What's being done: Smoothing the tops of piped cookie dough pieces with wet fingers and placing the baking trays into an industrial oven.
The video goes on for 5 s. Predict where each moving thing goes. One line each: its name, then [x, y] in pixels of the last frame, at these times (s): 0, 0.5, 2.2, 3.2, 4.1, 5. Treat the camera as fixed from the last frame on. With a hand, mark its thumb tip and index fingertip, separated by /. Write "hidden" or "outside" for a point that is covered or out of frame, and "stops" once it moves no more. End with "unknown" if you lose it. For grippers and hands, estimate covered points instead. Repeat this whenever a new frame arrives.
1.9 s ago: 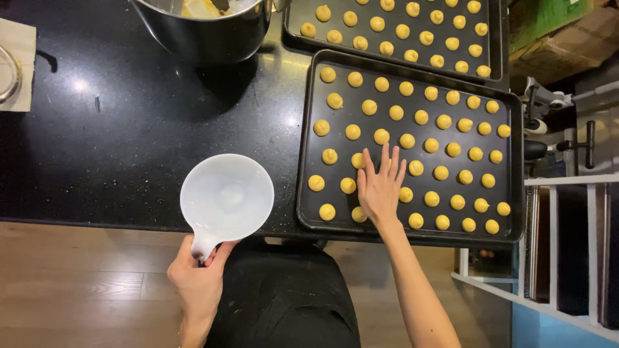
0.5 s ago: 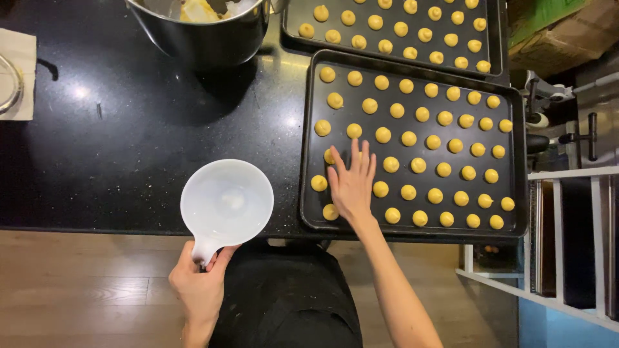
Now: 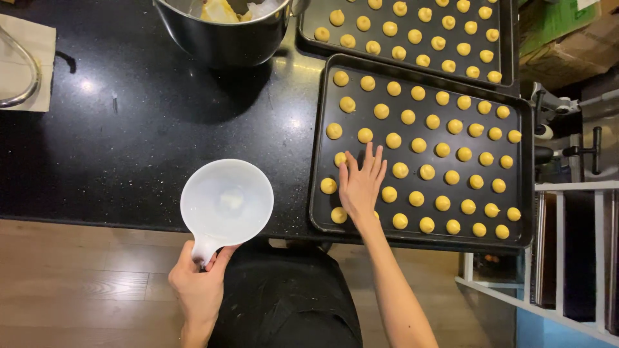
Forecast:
white plastic water scoop: [226, 205] [260, 197] hidden [239, 184] [252, 189] [346, 216]
left hand: [232, 242]/[213, 260] [254, 237]/[235, 240] unknown
right hand: [343, 166]/[349, 152] [294, 231]/[296, 187] [334, 163]/[345, 154] [346, 181]/[356, 164] [363, 199]/[370, 181] [421, 253]/[403, 214]

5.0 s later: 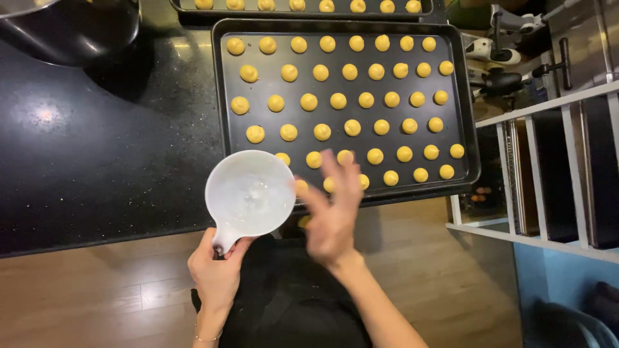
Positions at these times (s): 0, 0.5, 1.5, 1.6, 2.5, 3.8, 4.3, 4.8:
white plastic water scoop: [250, 195] [222, 192] [249, 189] [254, 188] [314, 197] [355, 199] [328, 195] [288, 199]
left hand: [249, 236]/[232, 238] [232, 232]/[218, 237] [257, 229]/[245, 239] [262, 228]/[249, 239] [322, 236]/[310, 243] [353, 236]/[340, 239] [333, 235]/[322, 239] [304, 238]/[293, 243]
right hand: [297, 220]/[285, 182] [323, 176]/[327, 153] [373, 173]/[383, 154] [375, 172]/[385, 153] [436, 166]/[445, 151] [434, 231]/[409, 191] [474, 186]/[473, 170] [450, 185]/[453, 168]

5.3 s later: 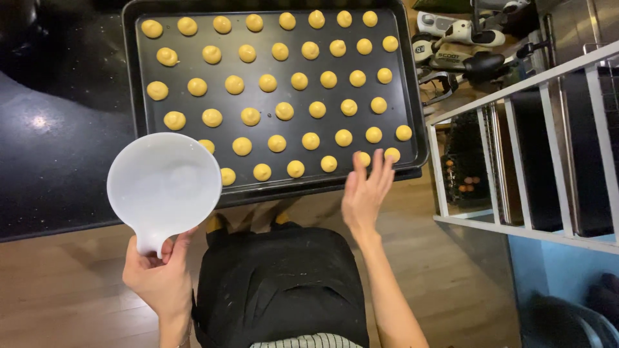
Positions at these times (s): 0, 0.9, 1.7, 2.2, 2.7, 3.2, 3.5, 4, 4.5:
white plastic water scoop: [164, 188] [29, 176] outside [2, 167] [80, 164] [368, 100] [489, 58] outside [395, 105]
left hand: [189, 229]/[171, 235] [60, 222]/[36, 227] [11, 215]/outside [14, 215]/outside [85, 215]/[65, 209] [368, 148]/[356, 156] [484, 94]/[470, 93] [499, 8]/[482, 18] [426, 93]/[425, 102]
right hand: [351, 175]/[357, 156] [269, 187]/[285, 168] [200, 197]/[210, 173] [166, 204]/[173, 176] [210, 204]/[237, 165] [600, 199]/[558, 173] outside/[600, 26] outside [344, 12]/[323, 0]

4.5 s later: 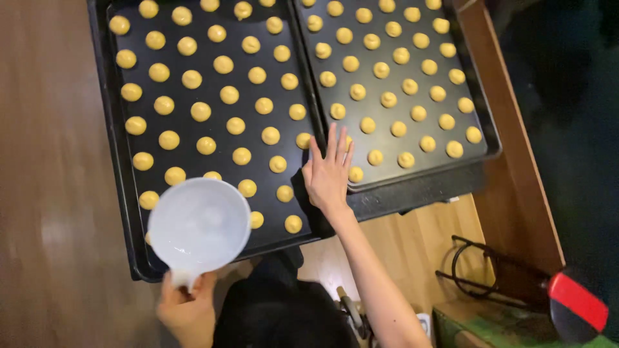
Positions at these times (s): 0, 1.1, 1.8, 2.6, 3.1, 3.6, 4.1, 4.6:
white plastic water scoop: [199, 226] [197, 229] [187, 227] [206, 222] [370, 215] [397, 293] [397, 282] [440, 235]
left hand: [219, 267]/[204, 265] [225, 257]/[214, 269] [217, 254]/[205, 264] [241, 250]/[230, 260] [407, 232]/[402, 243] [439, 288]/[436, 302] [437, 278]/[426, 293] [474, 216]/[461, 235]
right hand: [311, 163]/[314, 137] [286, 192]/[288, 163] [282, 194]/[275, 164] [293, 158]/[275, 126] [480, 172]/[422, 162] [385, 180]/[364, 174] [373, 148]/[353, 139] [362, 107]/[343, 101]

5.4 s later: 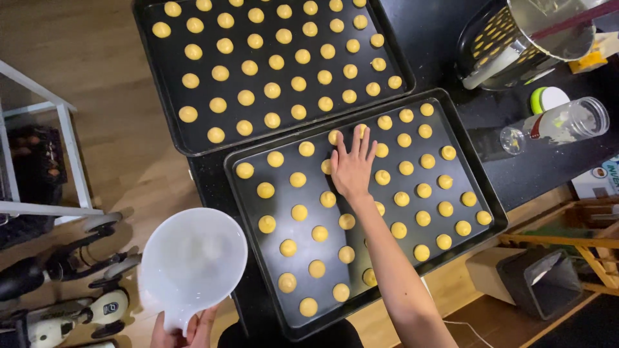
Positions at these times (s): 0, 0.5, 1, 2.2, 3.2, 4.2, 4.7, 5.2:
white plastic water scoop: [193, 260] [288, 205] [327, 200] [287, 239] [285, 239] [347, 200] [324, 226] [317, 228]
left hand: [214, 309]/[197, 302] [294, 246]/[279, 253] [347, 236]/[333, 240] [315, 268]/[311, 281] [316, 267]/[312, 283] [366, 233]/[354, 244] [351, 257]/[348, 274] [344, 259]/[341, 274]
right hand: [335, 152]/[341, 131] [319, 246]/[313, 214] [410, 181]/[375, 168] [372, 146]/[368, 126] [366, 132]/[362, 120] [436, 128]/[411, 120] [394, 129]/[392, 114] [386, 135]/[386, 115]

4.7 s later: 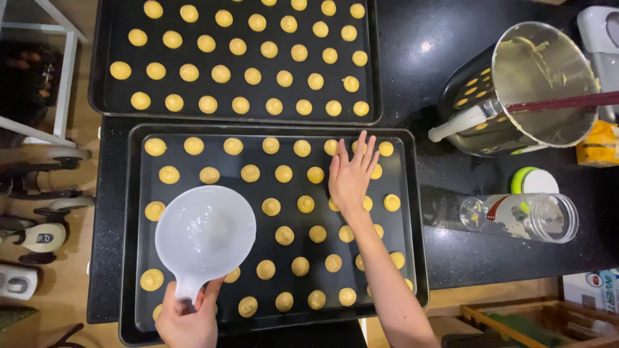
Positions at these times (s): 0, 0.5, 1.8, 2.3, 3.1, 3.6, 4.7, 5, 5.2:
white plastic water scoop: [205, 235] [199, 235] [209, 235] [203, 239] [274, 241] [213, 254] [112, 268] [87, 272] [74, 277]
left hand: [220, 278]/[203, 296] [215, 278]/[200, 293] [224, 276]/[210, 294] [219, 282]/[202, 296] [268, 286]/[254, 284] [236, 301]/[220, 306] [141, 312]/[120, 340] [122, 317]/[98, 330] [107, 321]/[82, 342]
right hand: [335, 158]/[339, 141] [324, 161]/[331, 140] [355, 165]/[363, 147] [388, 162]/[396, 146] [295, 314]/[301, 260] [381, 187]/[386, 169] [333, 190]/[342, 171] [306, 194]/[313, 172] [296, 192]/[303, 171]

